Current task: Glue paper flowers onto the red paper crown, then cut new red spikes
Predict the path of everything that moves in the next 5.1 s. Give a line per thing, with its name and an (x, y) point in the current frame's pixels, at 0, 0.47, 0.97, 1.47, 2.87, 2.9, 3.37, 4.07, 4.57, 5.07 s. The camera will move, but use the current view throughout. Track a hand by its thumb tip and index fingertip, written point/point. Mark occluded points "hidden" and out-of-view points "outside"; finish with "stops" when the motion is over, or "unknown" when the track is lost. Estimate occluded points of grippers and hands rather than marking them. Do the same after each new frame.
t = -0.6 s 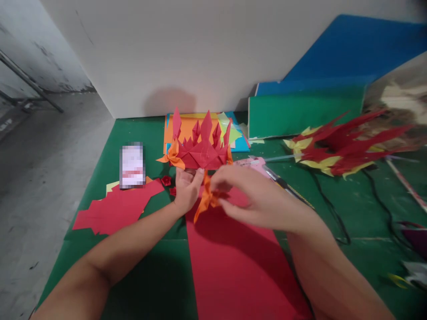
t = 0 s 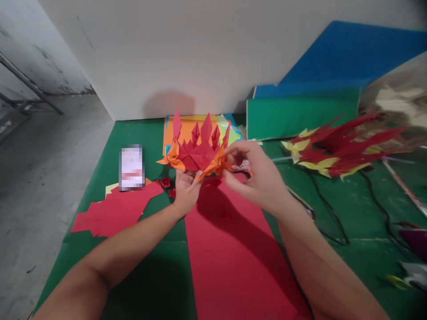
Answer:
red paper crown: (197, 151) (199, 153) (199, 154) (199, 155) (201, 156) (201, 156) (201, 156) (202, 156) (203, 157) (205, 159)
orange paper lily: (217, 164) (218, 174) (214, 176) (214, 176) (219, 179) (219, 179) (219, 178) (218, 176) (219, 177) (218, 180)
left hand: (206, 170)/(193, 170) (208, 173)/(199, 168) (212, 179)/(200, 171) (214, 175)/(200, 167) (216, 177)/(213, 174) (216, 177)/(213, 174) (219, 179)/(214, 174) (217, 178)/(212, 171) (216, 177)/(213, 173) (219, 180)/(214, 179)
right hand: (227, 169)/(222, 155) (236, 167)/(226, 173) (223, 167)/(212, 173) (218, 166)/(212, 171) (219, 167)/(215, 171) (220, 167)/(215, 171) (220, 166)/(216, 170) (227, 163)/(228, 155) (227, 163)/(217, 165) (224, 164)/(218, 171)

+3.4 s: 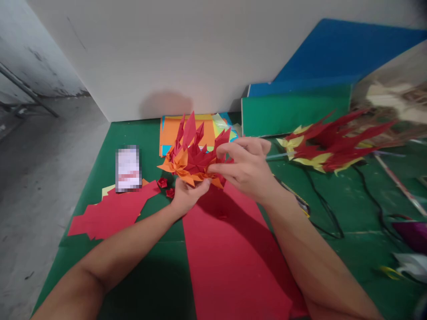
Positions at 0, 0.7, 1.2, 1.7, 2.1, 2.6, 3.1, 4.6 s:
pink hot glue gun: (240, 164) (240, 164) (240, 164) (240, 164) (240, 164) (240, 164) (248, 164) (251, 156)
orange paper lily: (213, 177) (212, 175) (213, 176) (213, 178) (213, 176) (191, 164) (183, 158) (183, 157)
left hand: (214, 178)/(209, 173) (212, 176)/(207, 170) (211, 176)/(208, 172) (214, 178)/(210, 177) (216, 181)/(209, 172) (208, 172)/(199, 181) (203, 168)/(197, 169) (200, 169)/(197, 168)
right hand: (214, 165)/(210, 169) (221, 161)/(221, 153) (221, 162)/(211, 163) (218, 162)/(213, 169) (221, 159)/(213, 165) (243, 151)/(231, 132) (245, 178)/(256, 169) (242, 164)/(255, 162)

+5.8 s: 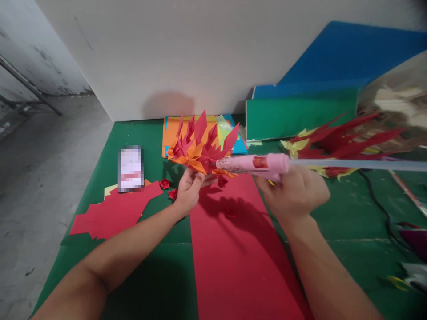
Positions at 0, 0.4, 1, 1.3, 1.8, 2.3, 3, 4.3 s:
red paper crown: (203, 151) (203, 151) (202, 151) (197, 148) (193, 146) (194, 148) (194, 149) (198, 153)
pink hot glue gun: (259, 164) (262, 166) (273, 166) (282, 142) (258, 159) (271, 182) stops
orange paper lily: (192, 158) (192, 158) (191, 158) (179, 156) (177, 156) (183, 157) (185, 158) (191, 163)
small red paper rose: (222, 182) (222, 182) (222, 182) (222, 182) (222, 182) (222, 182) (223, 190) (207, 170)
right hand: (258, 168)/(268, 177) (263, 170)/(267, 171) (258, 165)/(273, 163) (278, 152)/(278, 165) (261, 162)/(265, 173) (240, 174)/(243, 175) (229, 191)/(228, 188) (217, 174)/(211, 174)

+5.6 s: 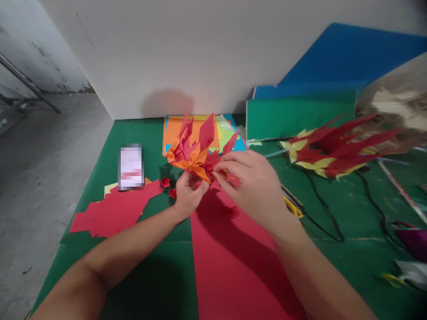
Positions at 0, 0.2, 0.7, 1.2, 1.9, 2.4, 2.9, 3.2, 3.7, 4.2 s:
orange paper lily: (193, 164) (194, 163) (195, 163) (195, 164) (197, 165) (197, 166) (197, 165) (190, 163) (179, 161) (177, 146)
small red paper rose: (210, 169) (210, 169) (210, 169) (210, 169) (211, 168) (211, 168) (211, 168) (208, 168) (200, 164) (195, 155)
left hand: (210, 178)/(203, 172) (210, 177)/(203, 171) (209, 176)/(202, 173) (209, 177)/(203, 173) (211, 179)/(206, 174) (212, 178)/(207, 176) (211, 179)/(206, 175) (210, 176)/(199, 169) (213, 178)/(190, 157) (206, 172)/(198, 162)
right hand: (220, 169)/(215, 174) (219, 168)/(215, 173) (218, 169)/(215, 175) (218, 169)/(215, 175) (216, 168)/(213, 177) (216, 168)/(213, 176) (217, 168)/(213, 177) (215, 168)/(214, 172) (239, 165)/(220, 154) (231, 163)/(220, 162)

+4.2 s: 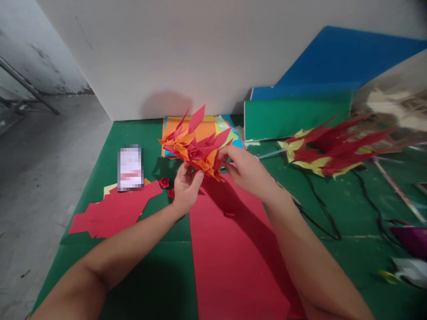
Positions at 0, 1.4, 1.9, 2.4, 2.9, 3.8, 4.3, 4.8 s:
pink hot glue gun: hidden (248, 164) (265, 154) (259, 157) (265, 159) (280, 166) (253, 157) (244, 163)
orange paper lily: (175, 147) (161, 149) (170, 148) (171, 148) (169, 148) (172, 148) (166, 149) (165, 149)
small red paper rose: (194, 155) (171, 152) (177, 154) (180, 153) (177, 153) (178, 153) (172, 154) (172, 153)
left hand: (204, 171)/(197, 162) (201, 168)/(195, 161) (206, 174)/(205, 168) (207, 175)/(207, 170) (206, 174)/(205, 169) (207, 175)/(205, 175) (200, 174)/(198, 170) (200, 173)/(199, 170)
right hand: (229, 163)/(219, 162) (247, 171)/(256, 166) (254, 168)/(271, 159) (253, 170)/(262, 161) (254, 171)/(265, 169) (258, 170)/(289, 153) (256, 164)/(259, 163) (247, 169)/(251, 168)

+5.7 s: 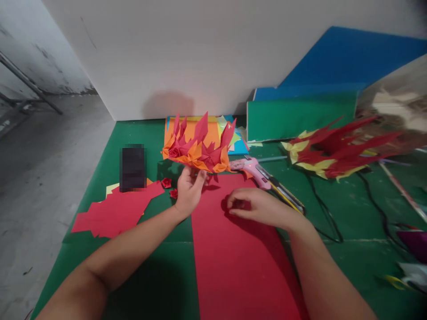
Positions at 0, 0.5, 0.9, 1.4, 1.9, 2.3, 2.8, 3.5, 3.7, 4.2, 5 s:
red paper crown: (198, 149) (186, 149) (190, 150) (197, 150) (203, 155) (205, 159) (204, 160) (202, 161) stops
orange paper lily: (167, 148) (155, 151) (160, 147) (167, 141) (172, 150) (175, 154) (173, 154) stops
small red paper rose: (175, 153) (174, 150) (173, 147) (172, 144) (178, 154) (180, 158) (179, 159) stops
small red paper rose: (230, 204) (232, 204) (230, 202) (229, 197) (223, 164) (216, 172) (213, 171) (214, 175) (214, 175) (211, 172) (208, 172)
left hand: (206, 169)/(203, 169) (171, 165)/(173, 177) unknown
right hand: (230, 210)/(230, 211) (231, 209)/(231, 210) (230, 208)/(230, 209) (233, 198)/(234, 199) (229, 168)/(227, 171) (223, 179)/(219, 181) (229, 176)/(213, 179) (223, 173)/(215, 176) (224, 174)/(215, 176) (221, 176)/(212, 175) (217, 175)/(211, 176)

